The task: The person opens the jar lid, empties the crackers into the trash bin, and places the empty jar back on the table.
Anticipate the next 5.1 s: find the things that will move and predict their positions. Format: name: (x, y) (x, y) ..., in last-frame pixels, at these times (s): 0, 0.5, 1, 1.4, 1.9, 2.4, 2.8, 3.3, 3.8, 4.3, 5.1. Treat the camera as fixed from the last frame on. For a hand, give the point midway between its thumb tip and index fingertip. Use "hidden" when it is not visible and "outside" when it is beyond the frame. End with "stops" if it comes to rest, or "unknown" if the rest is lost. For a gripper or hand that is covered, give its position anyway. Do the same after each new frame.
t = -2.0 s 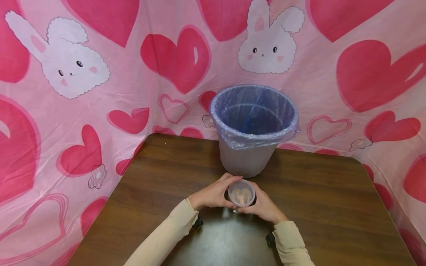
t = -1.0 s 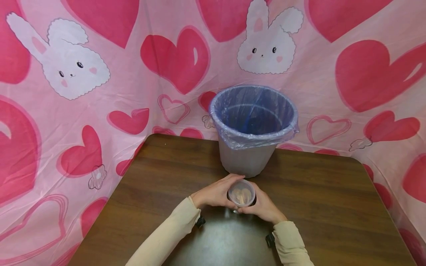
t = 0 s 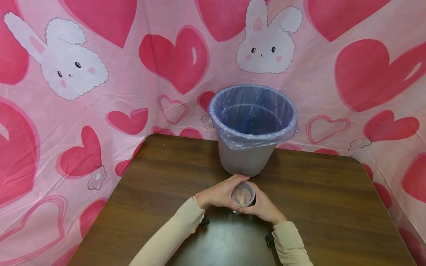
left hand: (247, 197) (247, 197) (245, 198) (242, 197) (240, 196) (238, 195) (238, 195) (241, 196) (245, 197) (246, 197) (241, 197)

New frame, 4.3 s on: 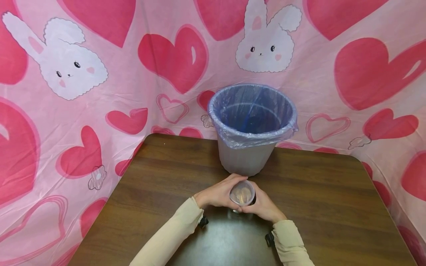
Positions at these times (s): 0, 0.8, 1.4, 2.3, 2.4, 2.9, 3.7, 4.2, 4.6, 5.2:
left hand: (246, 196) (241, 196) (237, 194) (236, 192) (236, 192) (240, 194) (246, 196) (246, 197) (244, 197) (241, 195)

